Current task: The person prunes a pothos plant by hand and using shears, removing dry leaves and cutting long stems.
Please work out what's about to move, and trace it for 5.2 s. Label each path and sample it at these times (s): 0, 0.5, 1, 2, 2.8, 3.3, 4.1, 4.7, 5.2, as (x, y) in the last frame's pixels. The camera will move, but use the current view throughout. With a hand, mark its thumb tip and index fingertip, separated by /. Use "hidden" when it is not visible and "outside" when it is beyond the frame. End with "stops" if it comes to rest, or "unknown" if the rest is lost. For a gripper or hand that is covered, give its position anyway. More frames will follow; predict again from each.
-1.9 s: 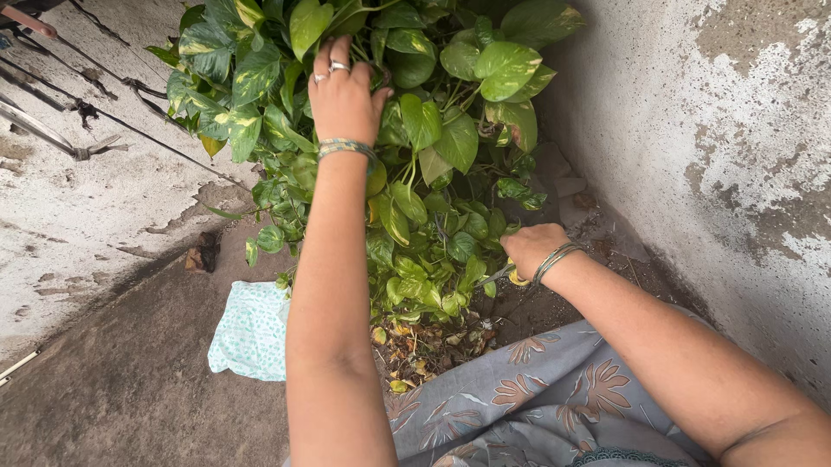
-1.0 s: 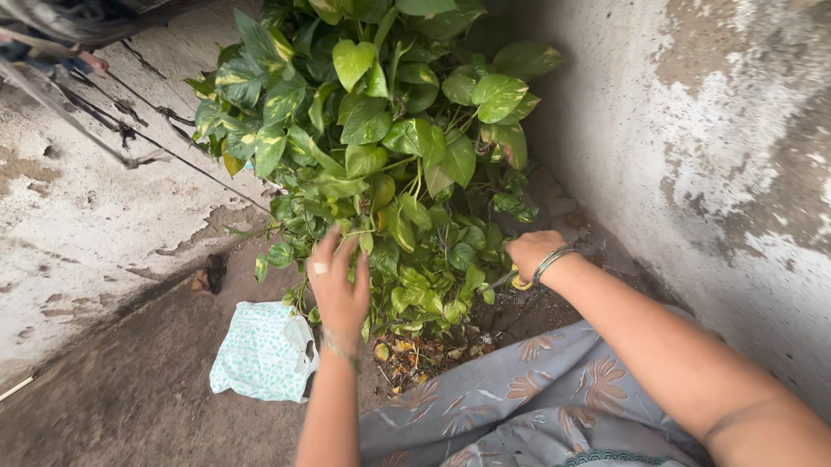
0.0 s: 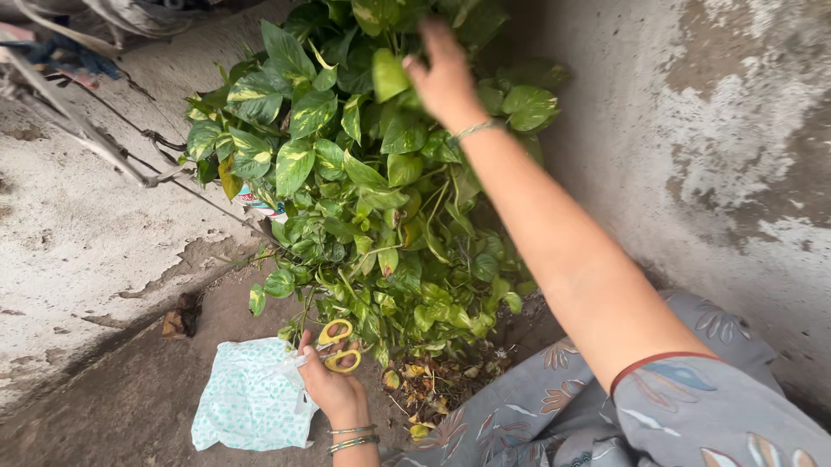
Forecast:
yellow-handled scissors: (316, 353) (316, 358) (310, 367) (303, 369) (318, 358) (349, 331) (346, 341) (337, 339) (315, 359)
left hand: (305, 349)/(310, 331) (308, 353)/(312, 337) (300, 362)/(303, 345) (294, 363)/(295, 346) (310, 353)/(310, 337) (350, 323)/(351, 306) (341, 334)/(342, 314) (333, 332)/(334, 312) (303, 358)/(302, 337)
right hand: (406, 59)/(423, 16) (446, 48)/(457, 41) (423, 53)/(425, 42) (436, 117)/(437, 89) (430, 185)/(412, 171) (359, 204)/(362, 165) (383, 124)/(392, 120) (387, 113)/(390, 105) unknown

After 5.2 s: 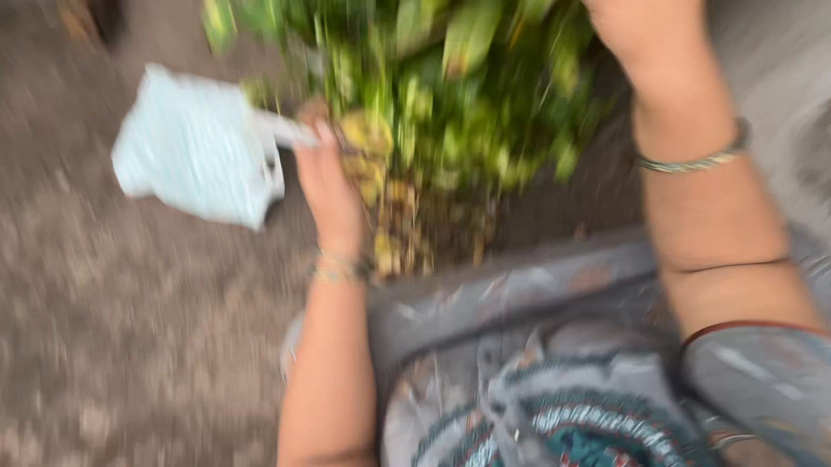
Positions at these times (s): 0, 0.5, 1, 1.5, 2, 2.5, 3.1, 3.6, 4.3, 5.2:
yellow-handled scissors: (332, 137) (299, 170) (278, 162) (285, 163) (296, 158) (309, 152) (327, 148) (334, 142) stops
left hand: (321, 128)/(317, 100) (279, 156)/(274, 123) (273, 150)/(272, 122) (277, 151)/(277, 121) (289, 146)/(291, 115) (305, 140)/(306, 111) (324, 136)/(326, 105) (332, 130)/(338, 100) stops

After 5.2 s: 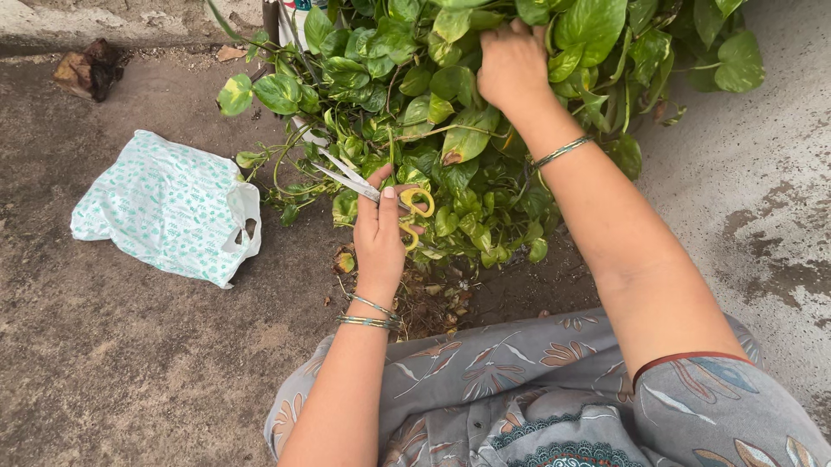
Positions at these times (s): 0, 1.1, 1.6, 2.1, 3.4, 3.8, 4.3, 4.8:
yellow-handled scissors: (382, 200) (336, 197) (342, 199) (368, 193) (557, 194) (565, 188) (564, 190) (558, 190)
left hand: (386, 189)/(389, 166) (336, 187)/(336, 167) (341, 189)/(342, 167) (367, 185)/(381, 169) (467, 43)/(480, 28) (433, 35)/(429, 30) (453, 51)/(438, 54) (431, 45)/(423, 43)
right hand: (489, 63)/(490, 45) (395, 11)/(381, 19) outside (452, 137)/(454, 113) (556, 224)/(550, 205) stops

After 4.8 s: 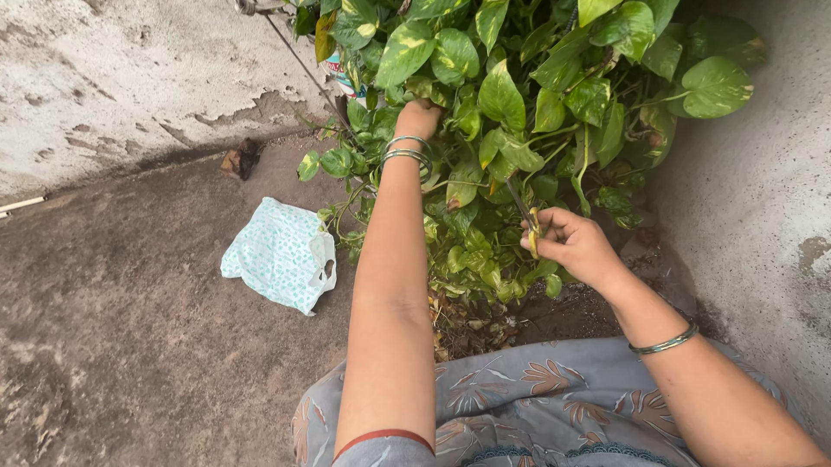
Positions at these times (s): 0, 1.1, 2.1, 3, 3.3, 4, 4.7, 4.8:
yellow-handled scissors: (527, 218) (521, 225) (523, 222) (558, 218) (546, 223) (310, 253) (268, 237) (270, 238)
left hand: (440, 109)/(436, 108) (458, 92)/(446, 92) (458, 105)/(450, 114) (372, 279)/(370, 271) (413, 323)/(411, 296) (310, 244)/(319, 229) (266, 230)/(267, 218) (267, 230)/(268, 218)
right hand: (527, 244)/(527, 229) (520, 248)/(519, 232) (522, 244)/(523, 228) (552, 245)/(553, 229) (536, 246)/(537, 232) (415, 220)/(414, 209) (477, 218)/(470, 214) (471, 217)/(466, 213)

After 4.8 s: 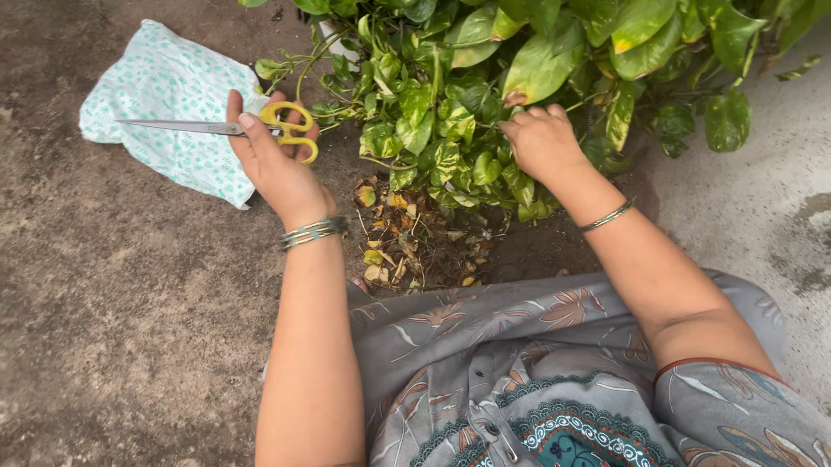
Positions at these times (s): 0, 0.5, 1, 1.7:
yellow-handled scissors: (241, 130) (264, 124) (269, 126) (276, 121)
left hand: (241, 117)/(232, 91) (265, 114)/(256, 88) (270, 116)/(262, 89) (280, 111)/(272, 86)
right hand: (516, 137)/(506, 129) (436, 50)/(424, 27) (503, 105)/(512, 99) (517, 106)/(537, 56)

